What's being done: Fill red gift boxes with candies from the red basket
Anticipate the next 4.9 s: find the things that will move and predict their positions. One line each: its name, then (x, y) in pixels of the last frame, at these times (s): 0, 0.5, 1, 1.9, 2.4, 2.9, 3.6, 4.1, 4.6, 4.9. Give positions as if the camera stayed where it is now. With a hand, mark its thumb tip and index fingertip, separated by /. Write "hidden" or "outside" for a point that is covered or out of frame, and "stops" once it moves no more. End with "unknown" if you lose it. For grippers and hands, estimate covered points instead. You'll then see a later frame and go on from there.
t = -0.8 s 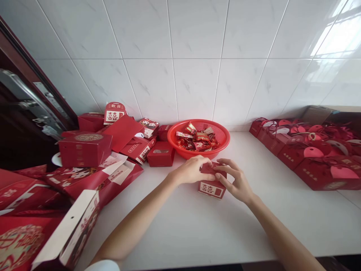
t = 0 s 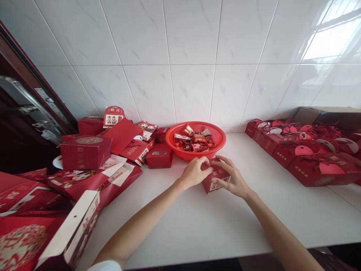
small red gift box with cream label: (215, 178) (215, 175) (214, 173) (302, 182) (358, 188) hidden hidden hidden hidden hidden
red gift box with round gold emblem: (86, 152) (86, 152) (86, 152) (86, 152) (86, 152) (86, 152) (86, 152) (97, 147) (175, 165) (211, 174)
left hand: (212, 169)/(210, 168) (211, 165)/(209, 167) (207, 164)/(208, 162) (212, 170)/(213, 171) (214, 173)/(215, 176) (221, 179)/(222, 184) unknown

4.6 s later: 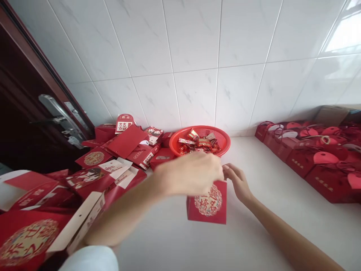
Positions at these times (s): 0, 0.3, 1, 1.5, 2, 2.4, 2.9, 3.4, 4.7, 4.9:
red gift box with round gold emblem: (176, 172) (211, 181) (206, 181) (208, 188) (205, 186) (206, 182) (206, 183) (202, 183) stops
right hand: (222, 165)/(220, 173) (218, 171)/(216, 167) (215, 176)/(209, 176) (204, 200)/(203, 172) (220, 175)/(216, 169) (218, 167)/(217, 174) (215, 171)/(216, 173) (220, 166)/(221, 178) (215, 138)/(217, 143) (203, 132)/(207, 136)

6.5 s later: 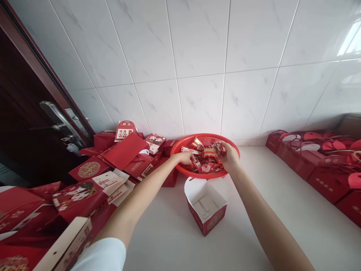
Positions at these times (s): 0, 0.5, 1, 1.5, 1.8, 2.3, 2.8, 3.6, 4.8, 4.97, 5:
handful of red wrapped candies: (220, 150) (220, 151) (219, 148) (218, 148) (216, 146) (221, 146) (220, 147) (215, 168) (204, 204) stops
left hand: (192, 168)/(194, 165) (191, 153)/(191, 157) (192, 151)/(192, 153) (198, 141)/(202, 137) (208, 147)/(212, 140) (199, 152)/(204, 152) (201, 165)/(206, 161) (208, 161)/(206, 154) (189, 205)/(195, 188) stops
right hand: (218, 141)/(220, 143) (217, 148)/(218, 143) (216, 147)/(220, 144) (215, 144)/(220, 144) (216, 144)/(220, 143) (223, 142)/(228, 143) (223, 142)/(228, 144) (222, 157)/(222, 153) (210, 197)/(194, 195) (211, 195)/(195, 193) (211, 193)/(197, 191)

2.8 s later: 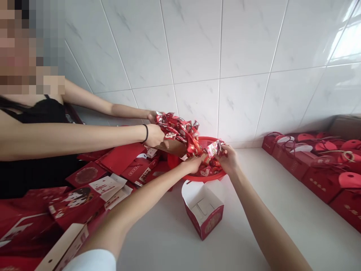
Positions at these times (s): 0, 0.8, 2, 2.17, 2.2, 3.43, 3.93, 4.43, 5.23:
red gift box with round gold emblem: (203, 211) (203, 211) (204, 216) (205, 215) (205, 215) (207, 224) (210, 223) (208, 220) (210, 222)
handful of red wrapped candies: (217, 150) (211, 170) (201, 207) (201, 206) (201, 206) (203, 219) (205, 222) (203, 218) (206, 224)
left hand: (199, 168)/(204, 164) (204, 164)/(203, 157) (187, 209)/(193, 191) (187, 208)/(193, 190) (186, 208)/(194, 190) (196, 211)/(198, 208) (196, 212)/(200, 213) (196, 211)/(200, 206) (201, 242)/(202, 210)
right hand: (220, 145)/(224, 147) (218, 160)/(218, 156) (207, 200)/(191, 198) (208, 198)/(193, 196) (208, 196)/(194, 194) (202, 211)/(205, 219) (207, 215)/(209, 222) (207, 219)/(203, 222) (225, 235)/(218, 191)

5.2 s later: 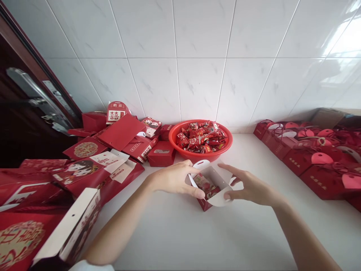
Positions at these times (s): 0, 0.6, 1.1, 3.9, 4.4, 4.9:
left hand: (206, 199)/(203, 179) (204, 187)/(206, 160) (210, 183)/(204, 179) unknown
right hand: (223, 195)/(216, 165) (216, 192)/(210, 184) (221, 186)/(212, 176) (217, 196)/(211, 186) (209, 196)/(202, 189) (209, 195)/(203, 190)

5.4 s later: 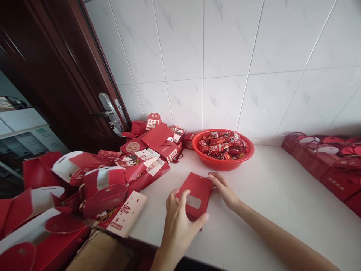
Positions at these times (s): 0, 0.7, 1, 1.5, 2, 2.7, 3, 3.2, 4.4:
red gift box with oval window: (195, 196) (226, 186) (230, 171) (226, 179) (223, 181) (219, 181) stops
handful of red wrapped candies: hidden hidden hidden hidden hidden (224, 138) (241, 136) (242, 139) (240, 141)
left hand: (199, 211)/(189, 191) (213, 168)/(209, 154) (222, 164)/(224, 152) (225, 158)/(223, 162) (221, 152)/(221, 157) (226, 141)/(223, 136) (217, 136)/(219, 134) (213, 144)/(217, 141) (221, 139)/(221, 134)
right hand: (209, 175)/(207, 176) (238, 167)/(236, 167) (244, 161)/(244, 155) (240, 160)/(237, 164) (240, 161)/(230, 160) (225, 136)/(226, 140) (238, 132)/(239, 135) (242, 132)/(243, 136) (239, 134)/(238, 135)

